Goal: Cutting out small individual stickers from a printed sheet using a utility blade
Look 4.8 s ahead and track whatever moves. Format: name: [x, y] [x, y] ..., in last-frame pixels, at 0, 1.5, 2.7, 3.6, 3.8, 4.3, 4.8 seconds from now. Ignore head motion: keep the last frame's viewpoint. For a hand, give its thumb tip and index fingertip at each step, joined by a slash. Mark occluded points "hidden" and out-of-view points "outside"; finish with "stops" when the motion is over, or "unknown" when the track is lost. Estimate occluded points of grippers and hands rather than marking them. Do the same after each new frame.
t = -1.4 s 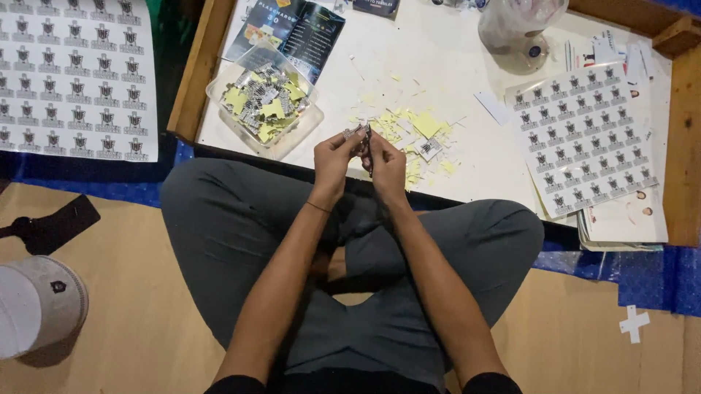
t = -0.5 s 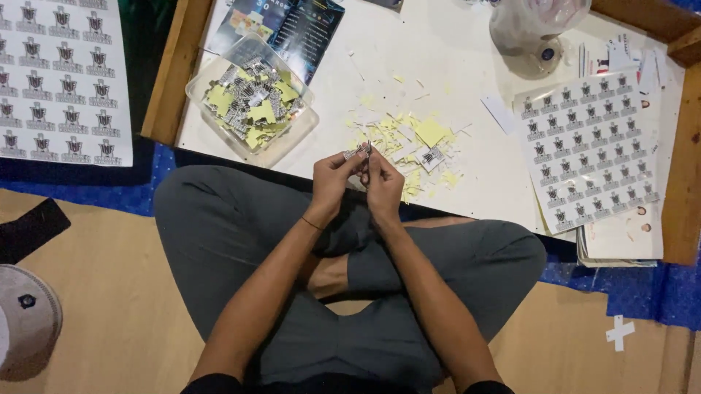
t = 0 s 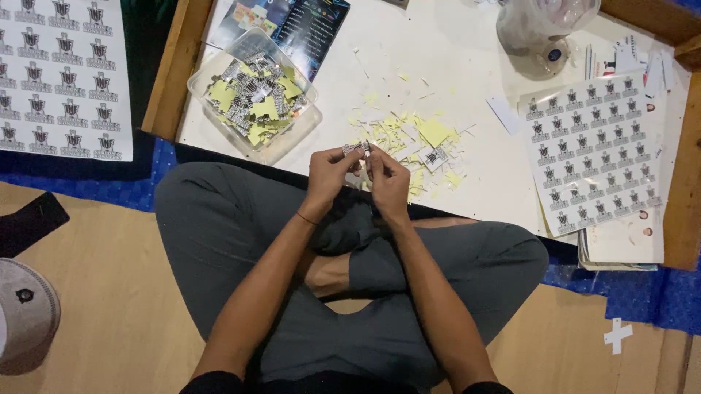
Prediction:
left hand: [358, 152]/[360, 155] [358, 152]/[353, 168] [348, 160]/[346, 159] stops
right hand: [375, 154]/[369, 143] [375, 155]/[365, 152] [370, 166]/[363, 161] [372, 160]/[364, 155] stops

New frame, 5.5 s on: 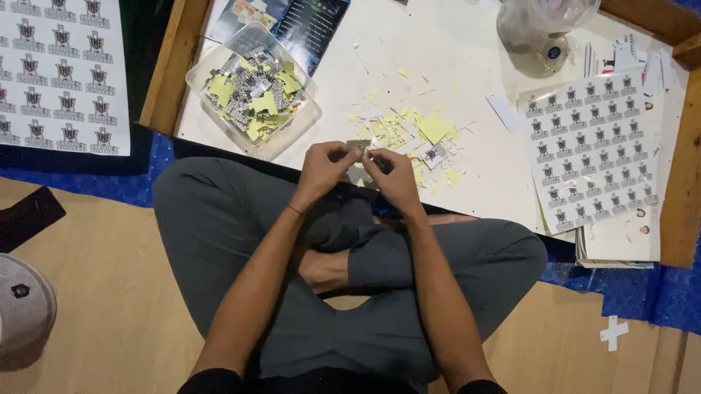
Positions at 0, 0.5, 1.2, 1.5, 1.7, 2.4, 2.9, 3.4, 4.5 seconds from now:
trimmed logo sticker: [357, 147] [369, 141] [361, 139] [345, 132] [356, 135] [354, 138] [346, 127] stops
left hand: [356, 155]/[354, 159] [362, 154]/[359, 152] [359, 156]/[357, 152] [347, 147]/[344, 148] [353, 150]/[353, 153] [352, 151]/[352, 154] [348, 142]/[351, 148] [349, 145]/[352, 150] [352, 141]/[352, 140]
right hand: [362, 159]/[363, 159] [368, 155]/[367, 156] [362, 161]/[356, 168] [356, 165]/[348, 166] [360, 161]/[352, 160] [364, 160]/[356, 157] [364, 161]/[358, 146] [365, 160]/[358, 146] [371, 153]/[358, 154]

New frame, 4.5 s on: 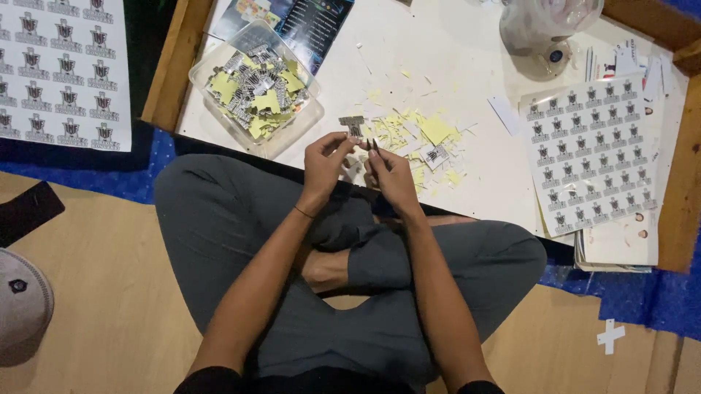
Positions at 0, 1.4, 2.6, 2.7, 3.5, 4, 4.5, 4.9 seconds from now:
small black snips: [373, 151] [375, 159] [366, 159] [366, 159] [391, 151] [403, 148] [398, 150] [396, 151]
trimmed logo sticker: [353, 126] [357, 129] [349, 129] [350, 130] [374, 143] [385, 140] [380, 144] [380, 145]
left hand: [354, 139]/[354, 138] [356, 142]/[354, 141] [353, 143]/[354, 142] [356, 145]/[357, 145] [372, 155]/[370, 154] [362, 149]/[363, 131] [359, 149]/[361, 134] [356, 147]/[357, 134]
right hand: [372, 151]/[359, 152] [368, 150]/[359, 157] [365, 149]/[351, 167] [366, 148]/[352, 160] [379, 145]/[376, 143] [392, 141]/[387, 142] [386, 144]/[381, 151] [385, 146]/[380, 153]

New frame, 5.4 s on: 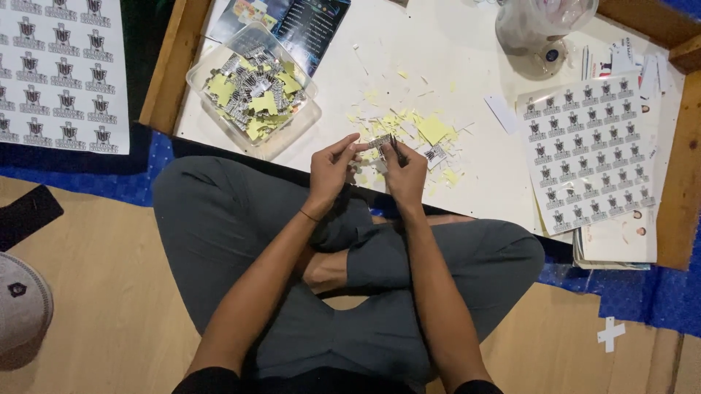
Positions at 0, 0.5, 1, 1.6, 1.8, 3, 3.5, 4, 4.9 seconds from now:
small black snips: [398, 151] [394, 152] [392, 152] [395, 151] [397, 150] [456, 131] [473, 141] [456, 142] hidden
square-cut logo sticker: [434, 155] [434, 155] [434, 155] [434, 155] [434, 155] [434, 155] [434, 155] [445, 151] [369, 150]
left hand: [354, 145]/[357, 133] [352, 145]/[355, 135] [351, 144]/[354, 134] [355, 149]/[351, 133] [357, 153]/[353, 135] [379, 163]/[377, 141] [369, 155]/[366, 134] [365, 156]/[363, 127] [367, 149]/[350, 116]
right hand: [388, 146]/[380, 148] [382, 147]/[378, 146] [382, 146]/[379, 141] [386, 145]/[384, 139] [386, 143]/[385, 140] [444, 124]/[446, 124] [460, 147]/[467, 136] [449, 154]/[455, 148] [369, 164]/[369, 143]

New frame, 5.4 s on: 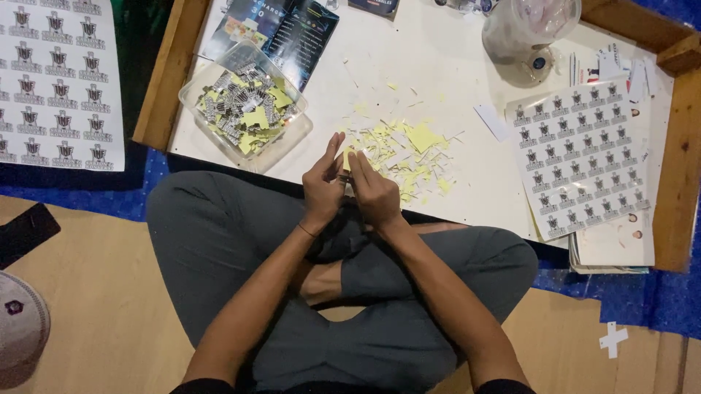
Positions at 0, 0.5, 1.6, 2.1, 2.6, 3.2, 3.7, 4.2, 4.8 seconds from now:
square-cut logo sticker: [347, 160] [350, 159] [354, 161] [356, 160] [360, 156] [360, 161] [372, 161] stops
left hand: [346, 162]/[332, 130] [347, 162]/[338, 131] [351, 170]/[348, 139] [353, 171]/[350, 139] [352, 165]/[346, 133] [347, 164]/[338, 133] [359, 160]/[355, 151] [355, 161]/[352, 157] [355, 160]/[351, 155]
right hand: [353, 169]/[348, 151] [360, 165]/[351, 149] [358, 163]/[357, 148] [362, 163]/[361, 151] [365, 159]/[367, 146] [362, 159]/[366, 152] [361, 157]/[374, 180] [359, 162]/[377, 183] [359, 159]/[381, 185]

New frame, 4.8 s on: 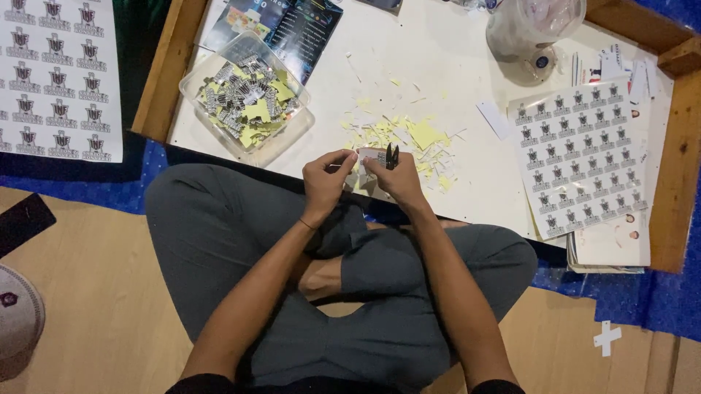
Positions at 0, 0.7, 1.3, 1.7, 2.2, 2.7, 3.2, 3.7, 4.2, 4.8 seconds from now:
small black snips: [392, 158] [392, 157] [381, 162] [380, 163] [385, 158] [387, 156] [389, 155] [389, 156] [392, 153] [362, 166]
square-cut logo sticker: [371, 160] [372, 159] [363, 154] [363, 155] [367, 153] [367, 151] [369, 152] [370, 153] [358, 148] [347, 143]
left hand: [354, 156]/[350, 152] [353, 156]/[352, 152] [353, 156]/[358, 152] [353, 156]/[355, 152] [358, 157]/[354, 150] [354, 151]/[353, 145] [360, 159]/[353, 150] [345, 156]/[334, 118] [347, 149]/[345, 146] [342, 150]/[339, 147]
right hand: [359, 156]/[380, 182] [363, 157]/[380, 181] [365, 157]/[359, 150] [366, 157]/[359, 152] [365, 159]/[364, 149] [367, 159]/[367, 149] [370, 158]/[371, 153] [370, 159]/[371, 160] [367, 155]/[371, 155] [362, 167]/[355, 160]

